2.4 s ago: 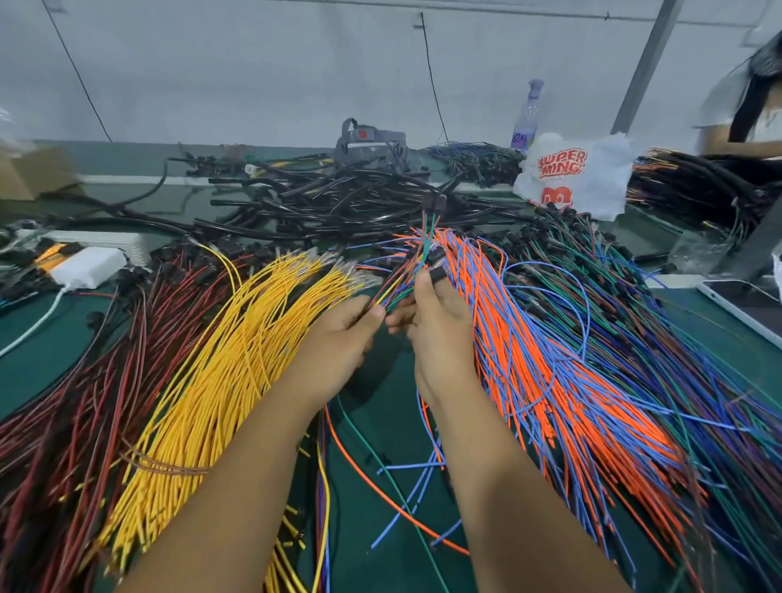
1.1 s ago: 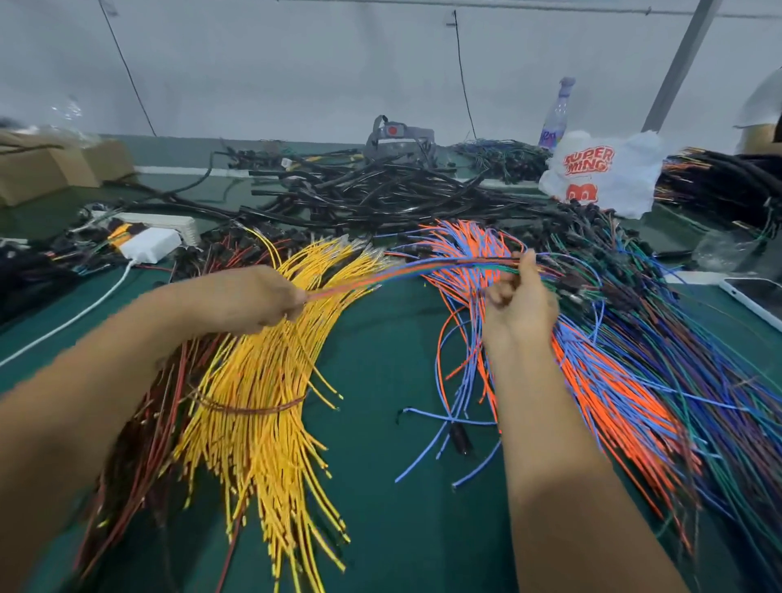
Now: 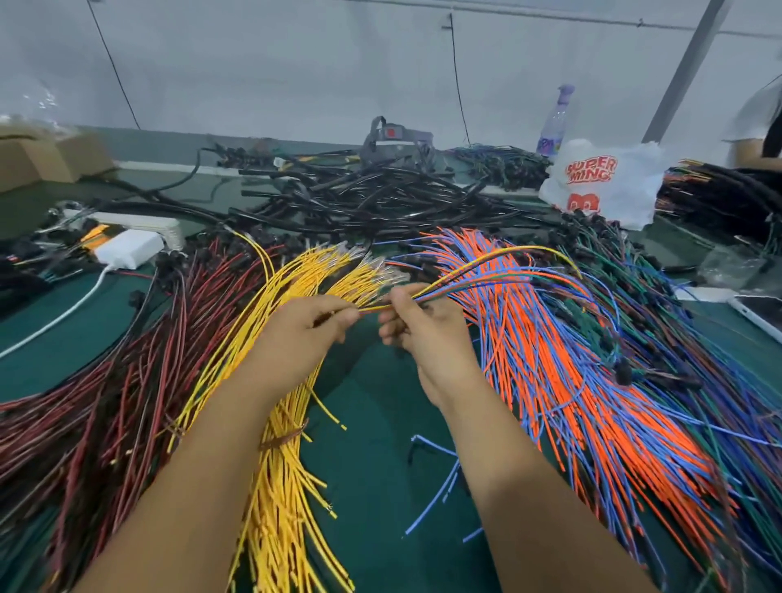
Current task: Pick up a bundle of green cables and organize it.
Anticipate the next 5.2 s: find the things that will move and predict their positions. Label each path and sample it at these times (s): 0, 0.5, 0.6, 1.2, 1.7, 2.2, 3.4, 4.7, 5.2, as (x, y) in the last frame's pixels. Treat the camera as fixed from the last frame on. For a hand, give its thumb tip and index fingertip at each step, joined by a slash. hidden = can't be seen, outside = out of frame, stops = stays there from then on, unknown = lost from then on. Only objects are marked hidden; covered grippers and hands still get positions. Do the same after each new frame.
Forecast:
multicolored wire bundle with black connectors: (483, 276) (478, 296) (472, 299) (477, 309) (484, 308) (495, 314) (489, 315) (482, 310) (479, 232)
left hand: (354, 309)/(359, 335) (297, 251)/(338, 262) (258, 248)/(326, 249) (348, 288)/(362, 295) (330, 291)/(343, 289) (337, 295)/(341, 293) (341, 301)/(340, 297) (352, 293)/(360, 306) (301, 277)/(307, 306)
right hand: (393, 293)/(382, 304) (371, 297)/(370, 306) (361, 301)/(361, 310) (374, 294)/(367, 298) (382, 291)/(373, 296) (373, 295)/(367, 297) (371, 299)/(368, 305) (373, 295)/(368, 301) (502, 190)/(489, 219)

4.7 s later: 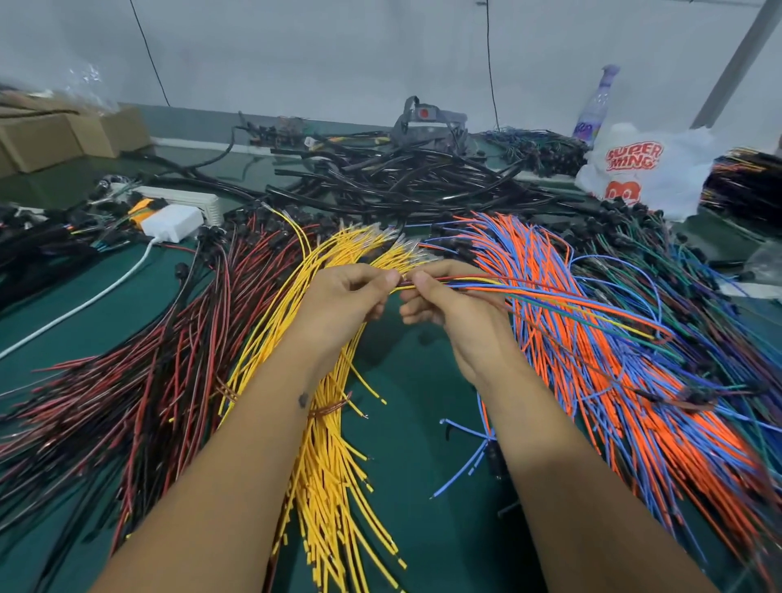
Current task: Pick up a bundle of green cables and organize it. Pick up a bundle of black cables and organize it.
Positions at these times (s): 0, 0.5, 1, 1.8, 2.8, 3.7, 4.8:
multicolored wire bundle with black connectors: (525, 293) (526, 215) (510, 256) (506, 283) (535, 293) stops
left hand: (393, 272)/(401, 285) (342, 255)/(350, 283) (363, 269)/(366, 294) (307, 234)/(358, 233) (366, 222)/(387, 222) (433, 222)/(392, 204) (471, 175)/(460, 161)
right hand: (414, 275)/(410, 280) (552, 172)/(538, 202) (537, 217)/(515, 237) (398, 271)/(401, 276) (429, 276)/(430, 282) (419, 272)/(423, 281) (420, 272)/(420, 284)

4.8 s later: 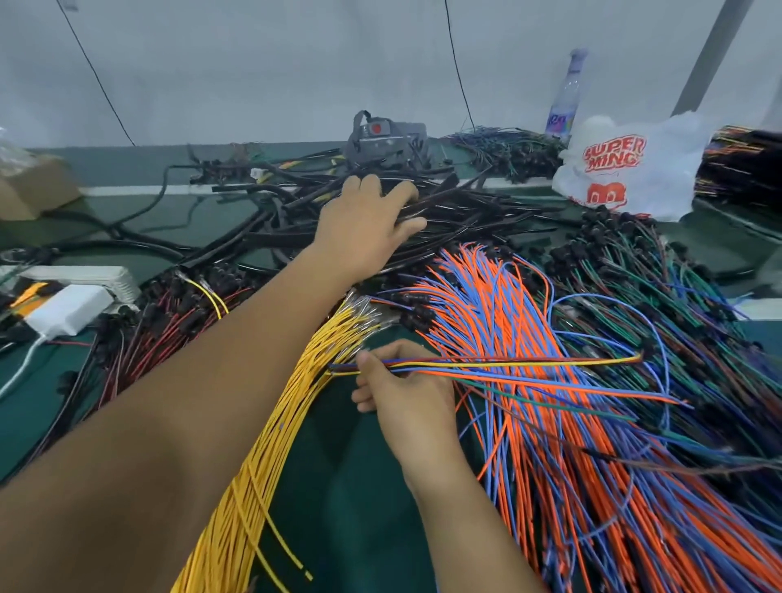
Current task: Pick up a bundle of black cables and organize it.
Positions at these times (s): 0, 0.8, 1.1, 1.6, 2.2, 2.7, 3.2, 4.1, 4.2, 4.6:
black sleeve tube: hidden hidden (412, 259) (351, 194) (171, 383) (184, 380) (192, 384) (193, 375) (188, 383) (173, 389)
left hand: (418, 214)/(405, 196) (366, 228)/(361, 192) (419, 265)/(411, 260) (370, 189)/(383, 164) (331, 372)/(336, 331) (333, 353)/(341, 345) (345, 360)/(347, 350) (319, 338)/(326, 323) (312, 336)/(321, 334) (323, 348)/(333, 326)
right hand: (360, 353)/(362, 369) (357, 353)/(360, 372) (359, 356)/(361, 374) (361, 356)/(365, 370) (370, 353)/(371, 366) (386, 341)/(385, 353) (374, 340)/(371, 353) (375, 346)/(371, 344) stops

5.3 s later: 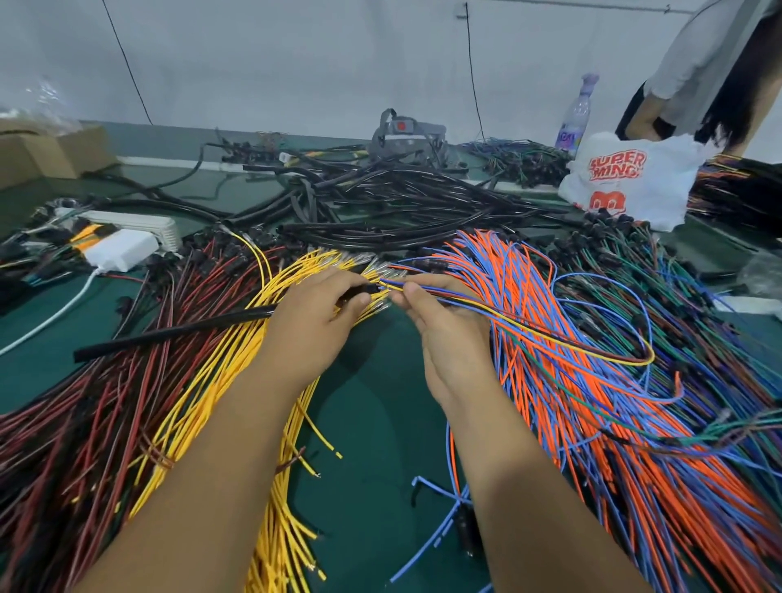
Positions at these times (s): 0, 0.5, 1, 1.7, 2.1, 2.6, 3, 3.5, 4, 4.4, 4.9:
multicolored wire bundle with black connectors: (519, 328) (521, 339) (522, 341) (522, 333) (519, 325) (520, 314) (498, 306) (502, 290) (490, 304) (481, 307) (482, 298)
black sleeve tube: (226, 320) (236, 324) (237, 322) (232, 313) (242, 320) (218, 347) (249, 353) (219, 347) (239, 351) (250, 364) (214, 358)
left hand: (367, 291)/(371, 286) (369, 284)/(383, 277) (369, 282)/(381, 275) (368, 291)/(377, 280) (382, 300)/(393, 289) (363, 286)/(368, 289) (401, 309)/(403, 312) (379, 313)/(361, 319) (402, 320)/(389, 324) (409, 327)/(409, 322) (381, 311)/(364, 323)
right hand: (404, 288)/(404, 284) (402, 287)/(407, 281) (405, 285)/(408, 278) (393, 302)/(392, 297) (446, 259)/(409, 294) (476, 259)/(450, 274) (424, 262)/(387, 262) (453, 251)/(434, 280) (431, 255)/(377, 277) (415, 263)/(358, 294) (439, 251)/(398, 294)

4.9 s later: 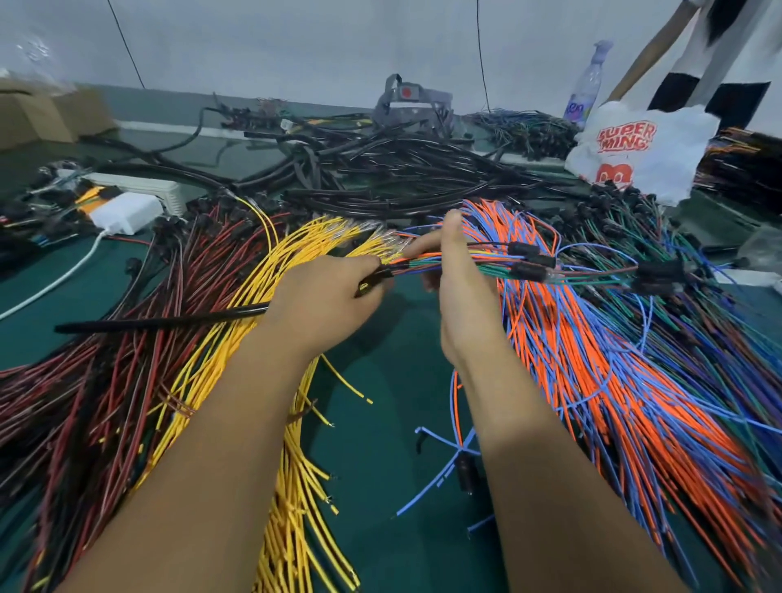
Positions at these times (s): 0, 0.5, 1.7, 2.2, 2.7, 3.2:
multicolored wire bundle with black connectors: (489, 260) (468, 265) (430, 268) (431, 271) (432, 274) outside
black sleeve tube: (226, 315) (238, 320) (236, 320) (226, 327) (242, 338) outside
left hand: (388, 275)/(371, 286) (410, 281)/(408, 261) (398, 280)/(391, 284) (390, 289)/(367, 305) (406, 285)/(389, 298) outside
right hand: (448, 214)/(407, 256) (404, 231)/(368, 248) (427, 232)/(409, 231) unknown

